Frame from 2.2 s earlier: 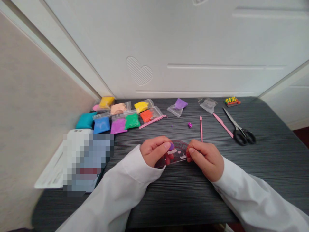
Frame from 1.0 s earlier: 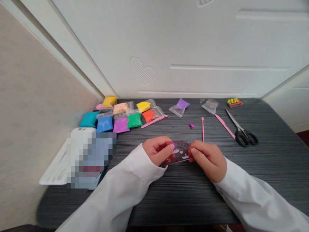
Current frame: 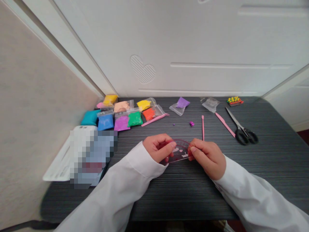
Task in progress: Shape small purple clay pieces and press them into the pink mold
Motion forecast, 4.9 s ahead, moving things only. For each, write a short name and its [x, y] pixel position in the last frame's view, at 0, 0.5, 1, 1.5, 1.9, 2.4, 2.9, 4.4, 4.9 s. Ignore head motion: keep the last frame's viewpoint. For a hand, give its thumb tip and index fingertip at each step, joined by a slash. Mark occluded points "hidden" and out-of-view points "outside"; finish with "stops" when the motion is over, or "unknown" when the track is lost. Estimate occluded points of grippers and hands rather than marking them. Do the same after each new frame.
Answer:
translucent pink protractor: [179, 150] [179, 148] [179, 147] [178, 148] [178, 148] [179, 149] [179, 149] [190, 121] [222, 136]
left hand: [178, 144]/[173, 149] [175, 143]/[175, 145] [176, 144]/[176, 144] [177, 144]/[176, 144] [176, 143]/[176, 144] [180, 145]/[173, 146] [177, 145]/[174, 146] [159, 125]/[160, 122] [168, 133]/[165, 131]
right hand: [192, 149]/[191, 159] [193, 146]/[193, 156] [193, 146]/[193, 156] [193, 146]/[193, 156] [193, 147]/[193, 157] [192, 148]/[192, 158] [193, 148]/[192, 159] [208, 133]/[200, 131] [238, 154]/[234, 144]

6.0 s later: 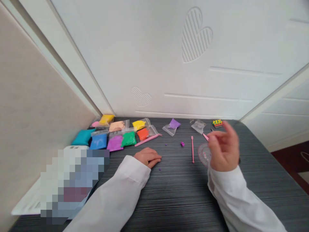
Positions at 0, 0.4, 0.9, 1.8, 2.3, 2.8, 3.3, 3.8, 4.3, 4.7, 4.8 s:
small purple clay strip: [160, 169] [160, 169] [160, 169] [175, 156] hidden hidden hidden hidden [167, 166] stops
left hand: [160, 159]/[162, 158] [161, 158]/[162, 153] [163, 161]/[159, 159] [163, 167]/[163, 161] [159, 158]/[158, 156] [168, 147]/[169, 147] [162, 153]/[159, 147] [158, 148]/[155, 147] [163, 153]/[161, 149] stops
right hand: [214, 140]/[226, 125] [182, 163]/[185, 144] [168, 167]/[166, 159] [177, 160]/[176, 159] [177, 158]/[176, 157] [177, 157]/[178, 155] [179, 155]/[174, 150] [170, 167]/[168, 165] [169, 175]/[167, 161] [169, 190]/[165, 170] [168, 192]/[165, 169]

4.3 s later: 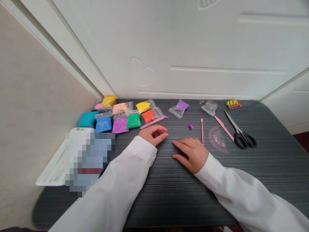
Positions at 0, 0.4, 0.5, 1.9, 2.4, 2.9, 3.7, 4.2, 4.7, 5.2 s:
left hand: [169, 135]/[167, 131] [168, 134]/[167, 131] [168, 134]/[167, 131] [165, 131]/[165, 127] [164, 130]/[165, 125] [162, 125]/[163, 125] [164, 127]/[163, 125] stops
right hand: [176, 157]/[173, 143] [176, 170]/[171, 152] [175, 172]/[171, 151] [179, 156]/[180, 141] [174, 151]/[175, 150] [179, 162]/[177, 144] [175, 175]/[173, 150] [173, 177]/[171, 150] stops

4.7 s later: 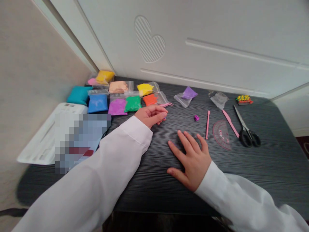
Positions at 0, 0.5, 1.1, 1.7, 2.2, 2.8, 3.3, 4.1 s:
pink plastic clay knife: [231, 124] [231, 124] [231, 124] [231, 124] [231, 124] [230, 121] [234, 118] [183, 148]
right hand: [172, 166]/[173, 140] [171, 167]/[171, 141] [172, 160]/[173, 135] [181, 142]/[187, 125] [178, 140]/[176, 138] [222, 123]/[224, 117] [235, 119]/[237, 124] [186, 156]/[186, 150]

